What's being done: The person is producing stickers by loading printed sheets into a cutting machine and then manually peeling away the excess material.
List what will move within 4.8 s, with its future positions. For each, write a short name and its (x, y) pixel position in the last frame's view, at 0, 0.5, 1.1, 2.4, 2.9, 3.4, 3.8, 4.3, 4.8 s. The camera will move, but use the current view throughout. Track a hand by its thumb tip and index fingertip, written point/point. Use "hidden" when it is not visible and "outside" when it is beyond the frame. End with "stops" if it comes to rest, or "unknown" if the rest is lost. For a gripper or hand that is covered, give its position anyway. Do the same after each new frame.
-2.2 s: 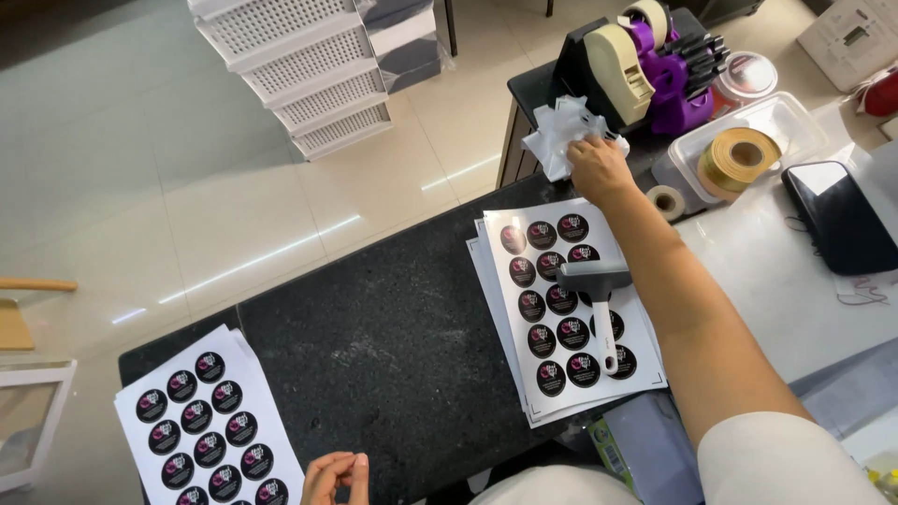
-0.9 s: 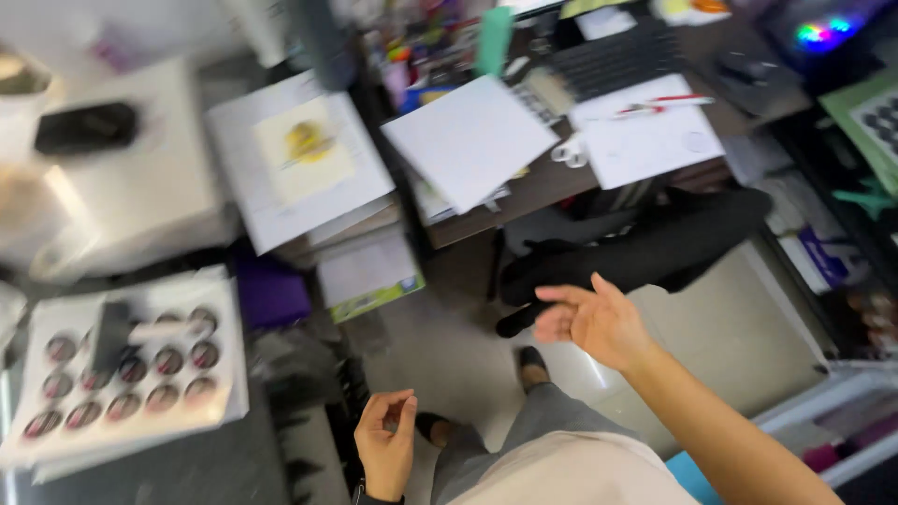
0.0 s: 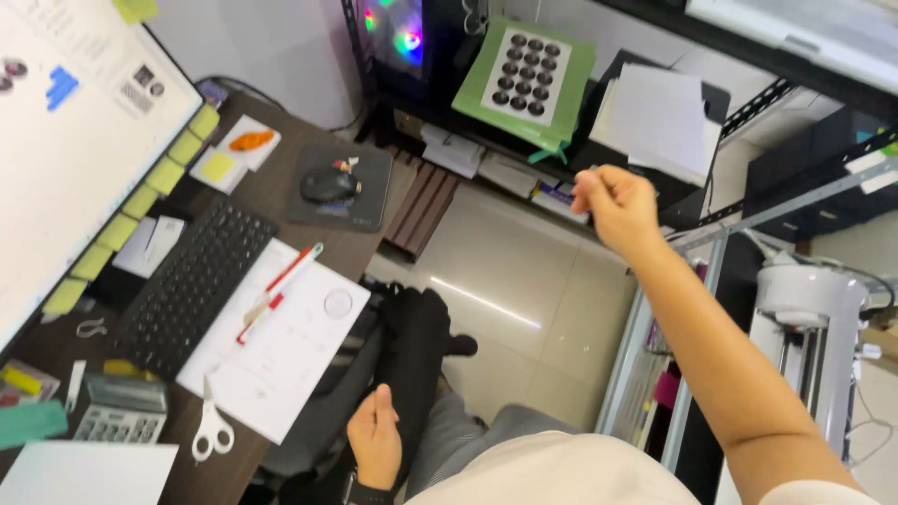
green cutting mat: hidden outside outside outside outside (263, 167) (236, 155) (268, 134) outside
sheet of round black stickers: hidden hidden outside outside (362, 32) (258, 214) (227, 216) (240, 205) (249, 112)
green cutting mat with sticker sheet: (526, 77) (526, 77) (526, 77) (526, 77) (520, 63) (520, 80) (521, 85) (514, 91) (516, 81)
left hand: (381, 387)/(392, 420) (398, 159)/(406, 156) outside outside (345, 181)/(319, 177) (322, 356)/(298, 365) (298, 348)/(292, 357) (312, 343)/(315, 352) (334, 282)/(334, 285)
right hand: (584, 175)/(577, 198) outside outside unknown

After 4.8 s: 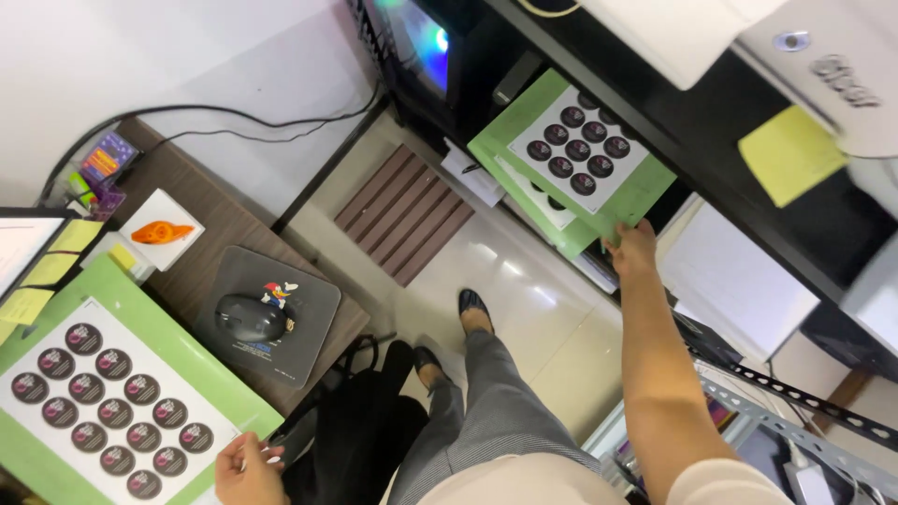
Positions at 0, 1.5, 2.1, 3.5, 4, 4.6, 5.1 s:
green cutting mat with sticker sheet: (578, 149) outside outside outside outside hidden hidden
left hand: (252, 434)/(253, 436) (394, 84)/(349, 39) (381, 54)/(340, 53) outside outside (383, 272)/(376, 269) (400, 294)/(392, 294)
right hand: (618, 226)/(629, 218) outside outside unknown

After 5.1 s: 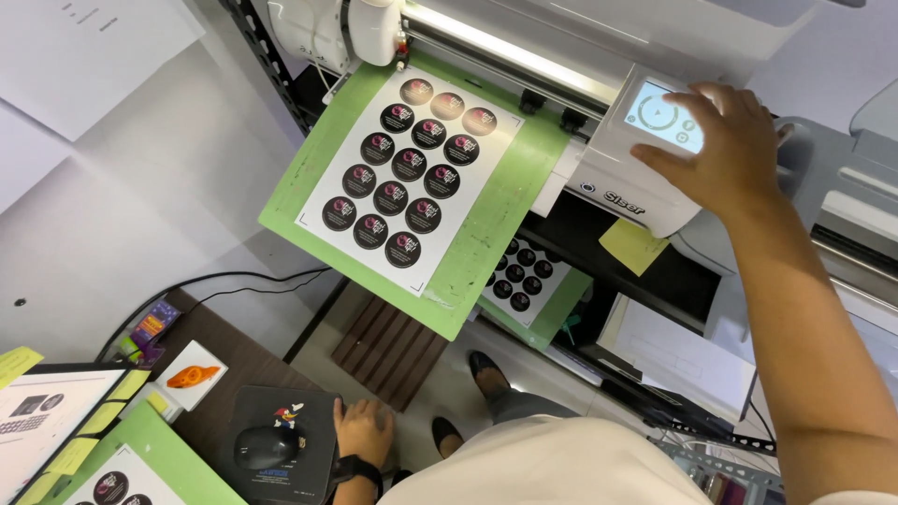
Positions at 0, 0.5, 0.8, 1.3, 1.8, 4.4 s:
left hand: (387, 410)/(380, 411) (400, 418)/(398, 417) (402, 418)/(393, 411) (424, 292)/(413, 274) (455, 119)/(414, 88) outside
right hand: (638, 151)/(668, 99) (638, 150)/(672, 100) (638, 151)/(672, 101) (637, 156)/(673, 87) (634, 162)/(672, 93) (616, 150)/(666, 98)

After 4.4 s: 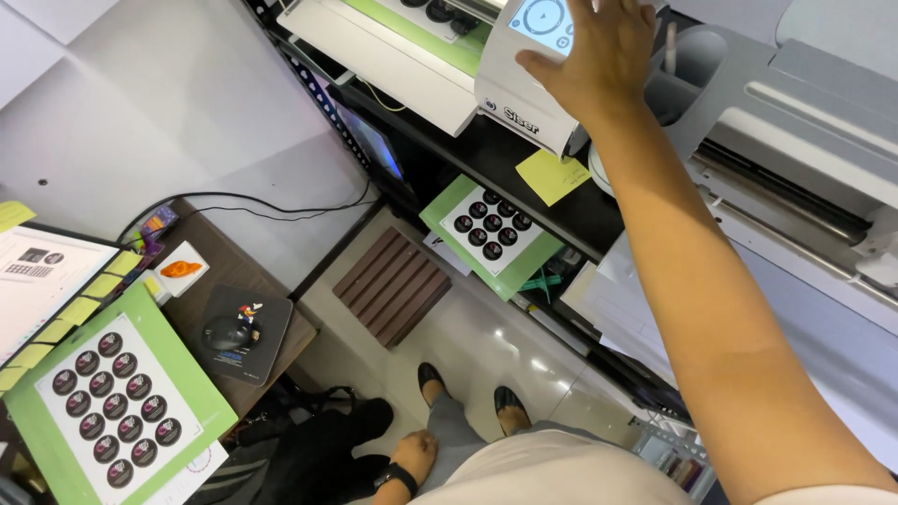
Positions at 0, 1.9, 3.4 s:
green cutting mat: (115, 404) (115, 404) outside
sheet of round black stickers: (115, 405) (115, 405) outside
left hand: (435, 438)/(436, 442) outside outside
right hand: (520, 52)/outside (420, 229)/(399, 194) outside

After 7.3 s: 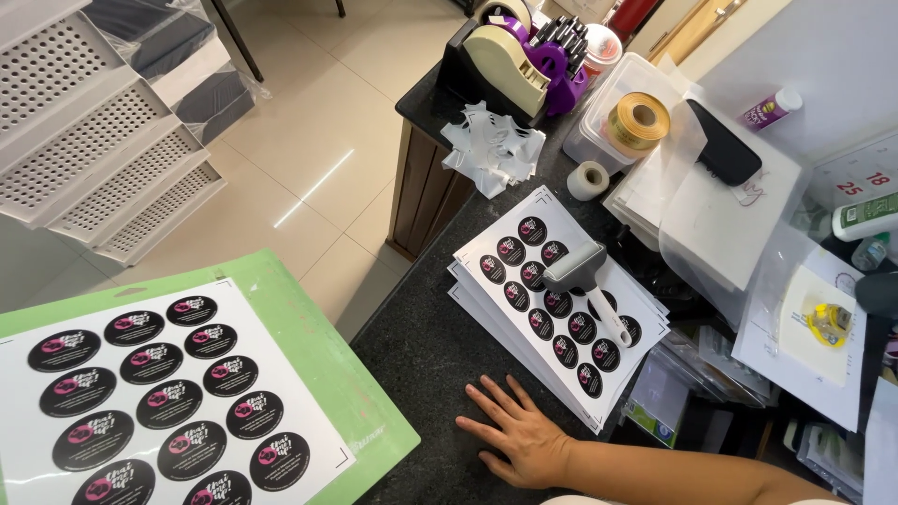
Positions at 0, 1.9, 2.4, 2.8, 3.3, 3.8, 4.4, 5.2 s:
green cutting mat: hidden hidden (405, 457) (391, 442) (362, 417) (304, 436) outside (289, 484)
sheet of round black stickers: hidden hidden hidden (539, 475) (484, 438) (449, 431) (486, 423) (637, 329)
right hand: (480, 456)/(456, 419) (486, 460)/(442, 418) (495, 459)/(465, 411) (511, 446)/(485, 402) (507, 426)/(496, 400) (505, 418)/(496, 399) (583, 359)/(569, 336) unknown

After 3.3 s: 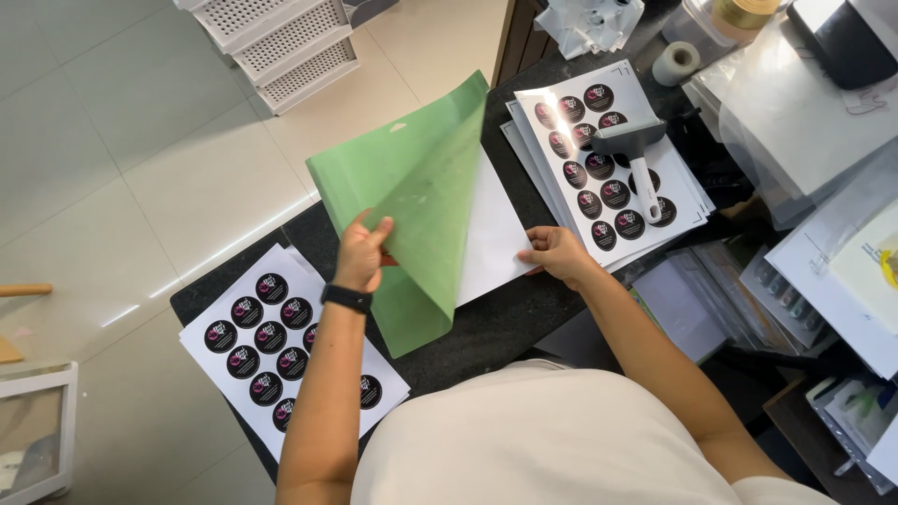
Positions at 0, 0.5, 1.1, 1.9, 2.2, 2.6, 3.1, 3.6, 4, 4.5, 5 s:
green cutting mat: (404, 210) (359, 204) (262, 260) (340, 221) (401, 224) (433, 234) (435, 232) (420, 229) stops
sheet of round black stickers: (488, 231) (463, 217) (491, 209) (653, 164) (724, 144) (828, 115) stops
sheet of round black stickers: (609, 163) (609, 163) (609, 163) (609, 163) (609, 163) (609, 163) (584, 169) (591, 167) (430, 234) (424, 222) (429, 225)
left hand: (382, 217)/(380, 208) (270, 229)/(271, 220) (87, 264)/(77, 256) (204, 303)/(184, 294) (322, 324)/(295, 320) (408, 354)/(368, 335) (410, 357)/(368, 335) (476, 324)/(466, 285) (441, 285)/(428, 262) (417, 312)/(371, 270) (430, 320)/(427, 310)
right hand: (517, 258)/(515, 240) (518, 253)/(515, 240) (599, 200)/(595, 182) unknown

